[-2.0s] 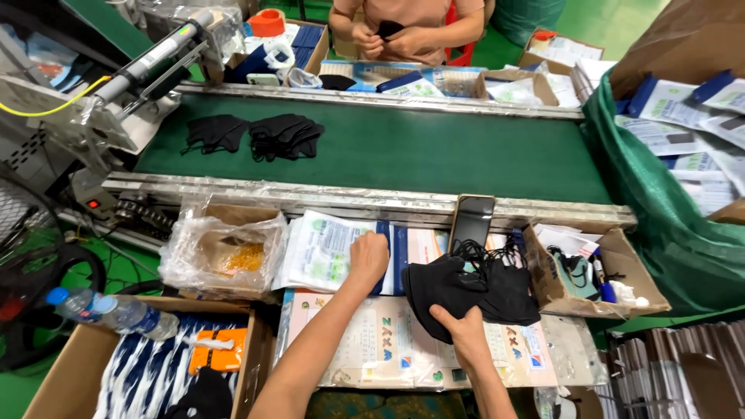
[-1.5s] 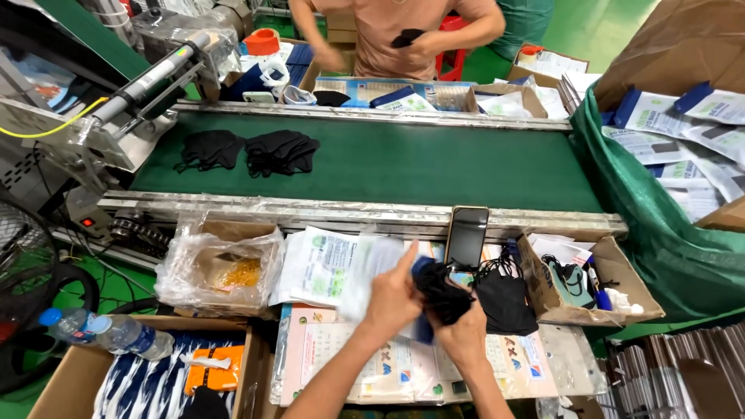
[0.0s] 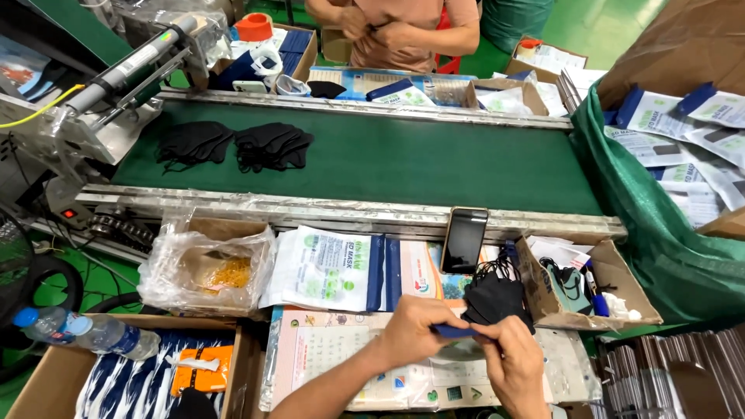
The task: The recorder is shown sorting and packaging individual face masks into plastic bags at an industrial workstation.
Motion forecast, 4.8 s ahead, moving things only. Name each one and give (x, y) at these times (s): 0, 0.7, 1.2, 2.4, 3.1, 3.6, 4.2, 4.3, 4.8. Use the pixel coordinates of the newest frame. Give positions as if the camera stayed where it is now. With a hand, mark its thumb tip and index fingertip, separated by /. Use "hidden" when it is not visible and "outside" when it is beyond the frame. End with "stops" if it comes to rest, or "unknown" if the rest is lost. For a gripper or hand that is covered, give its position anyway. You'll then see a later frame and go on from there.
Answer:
stack of black masks: (196, 142) (196, 142) (196, 142) (196, 142) (284, 138) (432, 281) (467, 311) (456, 307) (451, 352)
white and blue plastic bag: (456, 338) (503, 242) hidden hidden hidden hidden hidden hidden hidden
left hand: (465, 335)/(465, 323) (394, 236)/(395, 215) (418, 273)/(421, 258) (447, 322)/(441, 326) (283, 157)/(278, 136) (414, 295)/(410, 264) (441, 354)/(436, 308) (446, 350)/(441, 318) (440, 365)/(433, 314)
right hand: (480, 336)/(480, 328) (569, 262)/(562, 259) (520, 268)/(511, 262) (430, 302)/(423, 301) (432, 302)/(424, 301) (444, 279)/(440, 247) (479, 318)/(489, 300) (465, 324)/(481, 302) (444, 374)/(455, 324)

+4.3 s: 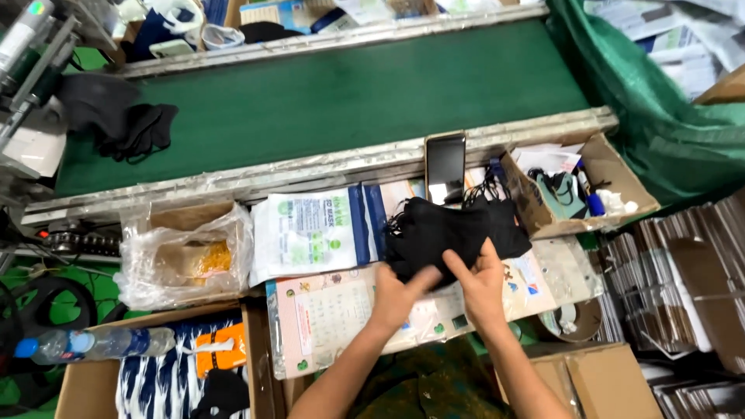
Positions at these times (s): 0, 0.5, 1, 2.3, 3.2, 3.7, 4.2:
stack of black masks: (435, 241) (440, 283) (436, 281) (413, 297) (255, 333) (430, 289) (443, 275)
single black mask: hidden (495, 225) (495, 225) (495, 225) (485, 224) (476, 236) hidden
left hand: (437, 280)/(428, 250) (435, 295)/(419, 248) (425, 301)/(433, 260) (402, 315)/(392, 279) (239, 346)/(238, 321) (422, 293)/(425, 250) (431, 288)/(429, 259)
right hand: (452, 252)/(466, 226) (442, 300)/(446, 251) (430, 309)/(434, 249) (454, 282)/(453, 275) (490, 237)/(515, 210) (494, 250)/(515, 226) (486, 280)/(483, 258)

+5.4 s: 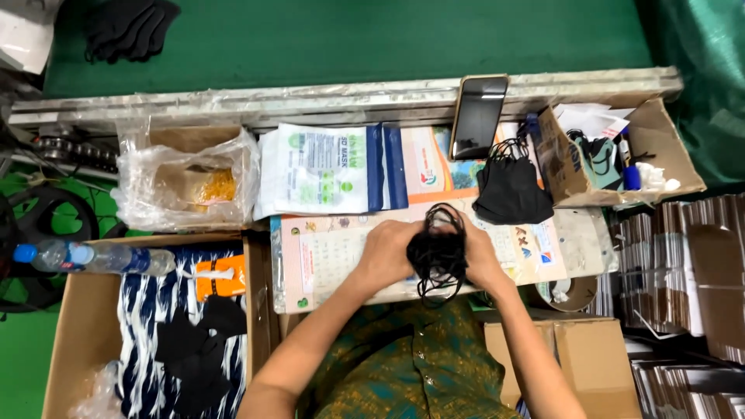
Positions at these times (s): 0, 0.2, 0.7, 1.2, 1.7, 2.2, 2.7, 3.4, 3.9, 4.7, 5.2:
stack of black masks: (438, 253) (435, 261) (467, 206) (447, 191) (464, 179) (498, 167) hidden hidden hidden hidden hidden
stack of black masks: (130, 29) (130, 29) (130, 29) (130, 29) (130, 29) (130, 29) (130, 29) (130, 29) (205, 28) (454, 190) (469, 211)
white and blue plastic bag: (326, 170) (326, 170) (314, 176) (319, 175) (356, 176) (431, 242) (417, 235) (457, 220) outside hidden hidden
left hand: (419, 254)/(423, 236) (415, 260)/(430, 248) (378, 160)/(363, 156) (368, 165)/(369, 167) (410, 164)/(407, 161) (476, 217)/(461, 176) (450, 232)/(448, 206) (484, 210)/(475, 205) (289, 38)/outside (410, 178)/(419, 155) (430, 253)/(437, 205)
right hand: (434, 250)/(443, 210) (430, 244)/(431, 203) (452, 219)/(463, 197) (430, 209)/(432, 197) (437, 190)/(459, 170) (491, 215)/(491, 208) (467, 231)/(457, 221) (502, 206)/(502, 207) (697, 73)/(669, 89) (475, 180)/(468, 148) (489, 209)/(497, 191)

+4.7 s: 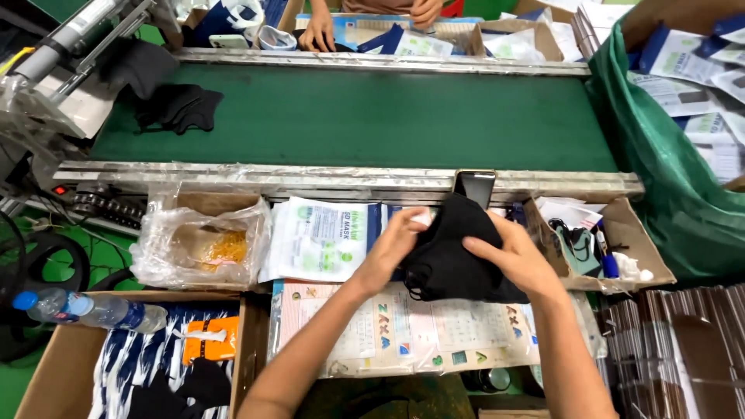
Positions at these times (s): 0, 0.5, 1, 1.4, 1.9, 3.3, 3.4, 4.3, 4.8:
stack of black masks: (456, 254) (470, 275) (441, 311) (447, 338) (477, 282) (442, 269) (426, 285) hidden hidden
white and blue plastic bag: (328, 241) (328, 241) (328, 241) (328, 241) (327, 238) (384, 242) (385, 254) (441, 304) (482, 285)
left hand: (416, 242)/(424, 222) (432, 314)/(439, 269) (446, 338)/(428, 291) (424, 334)/(431, 327) (384, 233)/(371, 222) (409, 254)/(404, 215) (426, 268)/(415, 214) (463, 302)/(469, 276) (493, 275)/(486, 265)
right hand: (475, 247)/(469, 219) (487, 276)/(495, 259) (435, 333)/(445, 297) (440, 323)/(446, 276) (456, 293)/(466, 274) (435, 271)/(447, 247) (442, 284)/(439, 254) (471, 306)/(462, 294) (499, 276)/(509, 277)

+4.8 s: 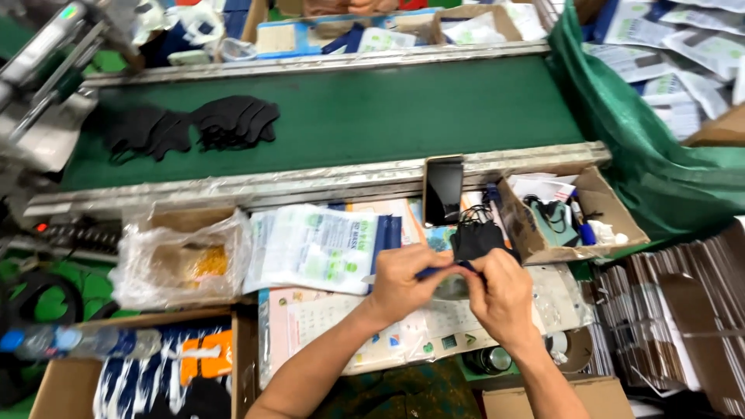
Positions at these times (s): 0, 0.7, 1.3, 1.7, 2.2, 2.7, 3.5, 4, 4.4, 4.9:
stack of black masks: (235, 122) (219, 114) (371, 160) (593, 343) (413, 275) (433, 308) (440, 317) (451, 273) (433, 265) (438, 261)
left hand: (457, 268)/(450, 259) (264, 134)/(216, 96) (348, 179)/(350, 175) (370, 260)/(367, 229) (400, 300)/(397, 288) (424, 318)/(415, 279) (444, 324)/(446, 301) (378, 245)/(373, 244) (374, 250)/(373, 247) (381, 255)/(379, 249)

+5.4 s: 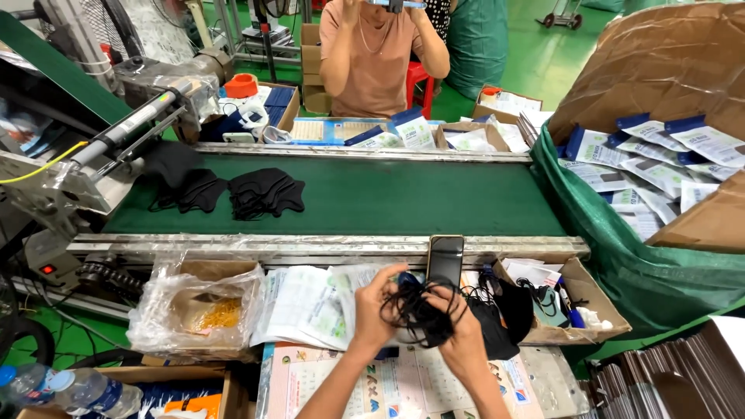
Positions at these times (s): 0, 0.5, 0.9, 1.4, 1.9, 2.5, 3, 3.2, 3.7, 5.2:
stack of black masks: (191, 191) (191, 191) (191, 191) (191, 191) (191, 191) (191, 191) (191, 191) (191, 191) (191, 191) (480, 327)
white and blue plastic bag: (367, 305) (427, 358) (418, 343) (434, 332) (449, 335) (430, 323) hidden hidden hidden hidden
single black mask: (516, 308) (516, 308) (516, 308) (516, 308) (516, 308) (516, 308) (516, 308) (494, 316) (482, 303) hidden
left hand: (414, 297)/(407, 266) (437, 323)/(436, 318) (437, 345)/(436, 315) (445, 324)/(444, 319) (458, 325)/(460, 320) (424, 284)/(422, 275) (445, 320)/(442, 292) (441, 329)/(440, 302) (405, 290)/(402, 265) (377, 313)/(385, 297)
right hand: (430, 321)/(431, 301) (449, 343)/(451, 337) (442, 341)/(443, 325) (461, 333)/(461, 317) (472, 334)/(472, 324) (467, 314)/(470, 310) (527, 288)/(554, 266) (497, 317)/(509, 304) (468, 335)/(479, 313) (513, 341)/(505, 338)

